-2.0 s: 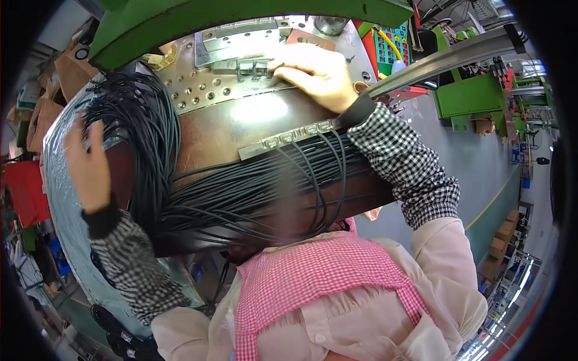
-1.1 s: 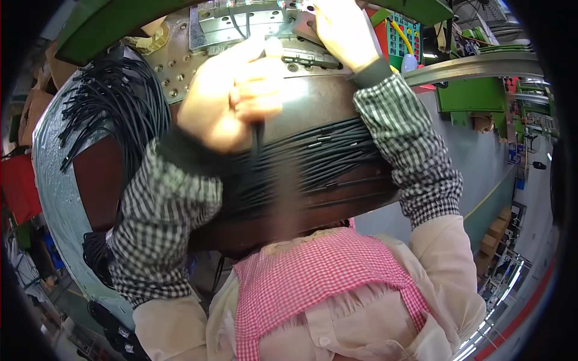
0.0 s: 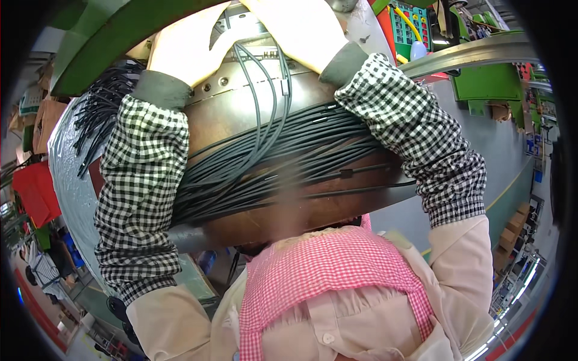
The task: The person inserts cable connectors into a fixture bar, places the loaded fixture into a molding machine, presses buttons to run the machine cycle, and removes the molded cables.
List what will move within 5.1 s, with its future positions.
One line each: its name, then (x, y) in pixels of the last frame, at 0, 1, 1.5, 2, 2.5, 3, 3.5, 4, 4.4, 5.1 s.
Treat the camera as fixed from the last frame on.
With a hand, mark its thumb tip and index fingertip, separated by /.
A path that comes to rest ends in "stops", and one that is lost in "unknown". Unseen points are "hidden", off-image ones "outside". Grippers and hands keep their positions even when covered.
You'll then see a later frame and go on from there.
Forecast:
metal fixture bar: (264, 54) (264, 54) (264, 54) (264, 54) (264, 54) (264, 54) (265, 60) (267, 65) (268, 69) (305, 118)
bunch of black cables: hidden hidden hidden hidden hidden (329, 159) (305, 141) (341, 210) (316, 139) (326, 159)
left hand: (241, 24)/outside (191, 28)/outside (164, 44)/(159, 21) (216, 225)/(230, 219) (218, 227)/(230, 222) (308, 172)/(313, 142) (280, 151)/(284, 140) (347, 184)/(357, 191) (313, 145)/(331, 137) (325, 164)/(346, 160)
right hand: (263, 23)/(260, 13) (286, 18)/(273, 8) (314, 28)/(298, 3) (378, 183)/(367, 163) (372, 185)/(367, 164) (371, 180)/(368, 140) (317, 158)/(321, 126) (329, 150)/(323, 130) (291, 76)/(287, 66) (324, 114)/(322, 101)

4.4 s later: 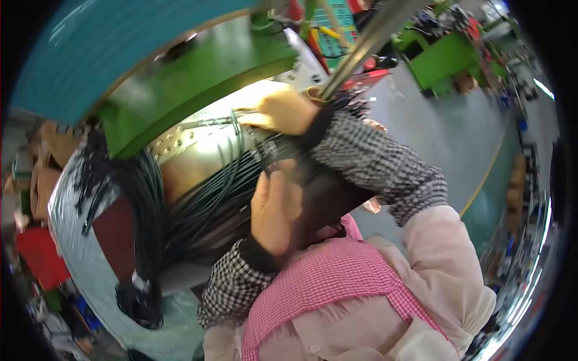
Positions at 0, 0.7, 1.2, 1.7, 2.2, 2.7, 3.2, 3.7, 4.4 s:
metal fixture bar: (221, 121) (250, 153) (237, 158) (235, 158) (216, 173) (234, 165) (236, 163) (247, 159) (251, 157)
bunch of black cables: (275, 167) (280, 184) (245, 192) (246, 189) (251, 187) (261, 186) (277, 190) (292, 187) (306, 180)
left hand: (274, 173)/(288, 162) (284, 185)/(304, 177) (253, 186)/(274, 179) (257, 184)/(280, 180) (259, 184)/(288, 189) (248, 188)/(274, 181) (288, 187)/(319, 191) (277, 193)/(299, 192) (274, 192)/(283, 178)
right hand: (245, 121)/(241, 113) (276, 145)/(269, 135) (273, 146)/(263, 138) (275, 150)/(264, 142) (263, 164)/(244, 150) (269, 158)/(265, 150) (284, 138)/(274, 132) (294, 140)/(286, 134) (304, 134)/(298, 126)

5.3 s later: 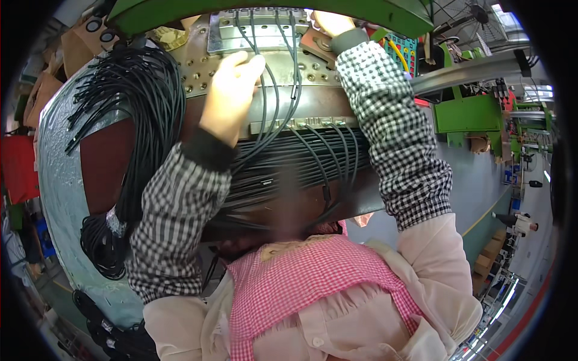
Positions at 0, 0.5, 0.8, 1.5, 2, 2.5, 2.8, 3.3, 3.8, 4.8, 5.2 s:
metal fixture bar: (303, 125) (303, 125) (303, 125) (303, 125) (293, 111) hidden hidden hidden (260, 13) hidden hidden
metal fixture bar: (264, 17) (297, 42) (282, 60) (263, 71) stops
bunch of black cables: (275, 88) (267, 91) (160, 204) hidden hidden hidden hidden hidden hidden hidden hidden
bunch of black cables: (336, 167) (336, 167) (336, 167) (336, 167) (328, 170) (279, 70) (278, 80) (275, 90) stops
black plastic runner: hidden (304, 51) (284, 69) hidden hidden hidden hidden hidden hidden hidden hidden
left hand: (258, 60)/(255, 56) (273, 77)/(292, 91) (116, 153)/(126, 159) (293, 170)/(309, 166) (324, 155)/(355, 178) (308, 40)/(317, 35) (286, 32)/(297, 39) (267, 43)/(264, 24) (209, 5)/(209, 3) (195, 225)/(202, 218) (263, 244)/(257, 208)
right hand: (311, 7)/(315, 2) (304, 30)/(296, 52) (311, 66)/(307, 82) (370, 112)/(357, 90) (338, 119)/(329, 98) (315, 19)/(313, 26) (295, 19)/(297, 18) (295, 40)/(285, 32) (296, 39)/(284, 16) (365, 196)/(348, 180) (345, 227)/(355, 171)

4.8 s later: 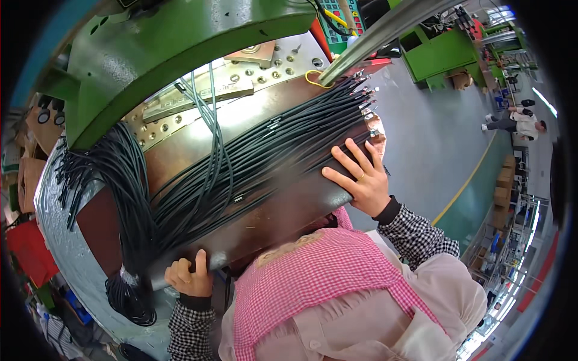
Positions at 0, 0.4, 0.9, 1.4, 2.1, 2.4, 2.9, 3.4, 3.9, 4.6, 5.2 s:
metal fixture bar: (199, 102) (199, 102) (199, 102) (189, 105) (241, 137) (241, 139) (246, 135) (245, 137) (252, 131) (257, 127) (246, 145)
bunch of black cables: hidden hidden (326, 223) (266, 163) (238, 176) (241, 175) (263, 183) (265, 177) (287, 180) stops
left hand: (197, 257)/(200, 250) (261, 258)/(242, 229) (305, 235)/(301, 223) (273, 155)/(286, 148) (243, 166)/(253, 167) (243, 172)/(256, 166) (254, 166)/(271, 155) (254, 170)/(274, 160) (293, 165)/(316, 168) (258, 168)/(293, 159) (314, 191)/(327, 186)
right hand: (350, 179)/(325, 170) (337, 217)/(325, 162) (358, 200)/(341, 196) (232, 105)/(230, 84) (251, 134)/(254, 125) (252, 141)/(254, 132) (270, 125)/(266, 113) (271, 130)/(263, 125) (282, 121)/(271, 117) (297, 113)/(291, 107) (291, 125)/(288, 114)

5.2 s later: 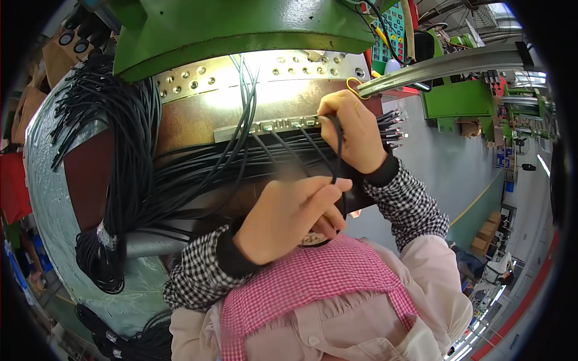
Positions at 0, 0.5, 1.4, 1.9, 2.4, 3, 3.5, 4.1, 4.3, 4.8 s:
metal fixture bar: hidden hidden (242, 8) (255, 33) (231, 62) (260, 61) stops
metal fixture bar: (273, 126) (270, 128) (285, 119) (285, 119) (285, 119) (265, 117) hidden hidden hidden (236, 9)
bunch of black cables: (248, 97) (248, 97) (250, 84) (260, 90) (58, 174) hidden hidden hidden hidden hidden
bunch of black cables: (314, 167) (318, 167) (314, 172) (314, 172) (314, 172) (305, 179) (238, 64) (245, 92) (256, 98) (256, 98)
left hand: (337, 189)/(344, 188) (286, 169)/(301, 157) (242, 45)/(264, 58) (276, 92)/(304, 97) (16, 158)/(17, 156) (313, 191)/(345, 203) (275, 6)/(295, 10) (216, 59)/(204, 58) (220, 50)/(219, 7) (180, 28)/(173, 8)
right hand: (322, 121)/(325, 109) (318, 125)/(316, 114) outside (268, 31)/(266, 50) (248, 79)/(243, 52) (316, 123)/(306, 104) (276, 13)/outside (256, 19)/(247, 12) (265, 26)/(255, 16) (302, 33)/(280, 4)

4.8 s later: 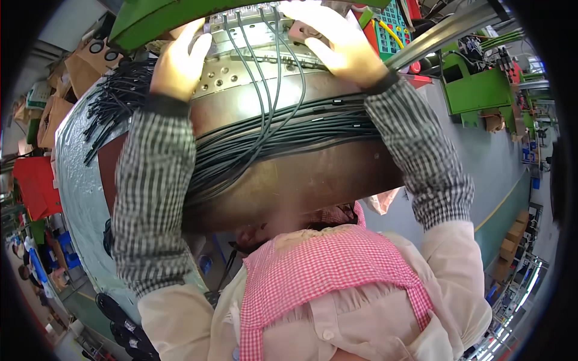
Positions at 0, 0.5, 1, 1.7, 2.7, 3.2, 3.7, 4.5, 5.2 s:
metal fixture bar: (278, 60) (278, 60) (278, 60) (278, 60) (293, 75) (328, 116) (304, 125) (302, 123) (307, 121)
bunch of black cables: hidden hidden hidden (345, 106) (319, 137) (324, 152) (296, 156) (324, 154) (315, 153)
black plastic runner: hidden (414, 133) (414, 133) (427, 142) hidden hidden hidden hidden hidden
left hand: (208, 38)/(200, 22) (216, 220)/(222, 214) (214, 223)/(218, 215) (331, 113)/(326, 107) (326, 148)/(335, 139) (333, 165)/(335, 161) (305, 159)/(302, 161) (338, 169)/(332, 172) (304, 152)/(319, 161)
right hand: (312, 36)/(289, 13) (376, 182)/(359, 162) (372, 184)/(359, 163) (436, 143)/(436, 136) (316, 84)/(318, 72) (336, 145)/(329, 129) (309, 126)/(311, 117) (330, 136)/(318, 123) (330, 123)/(325, 114)

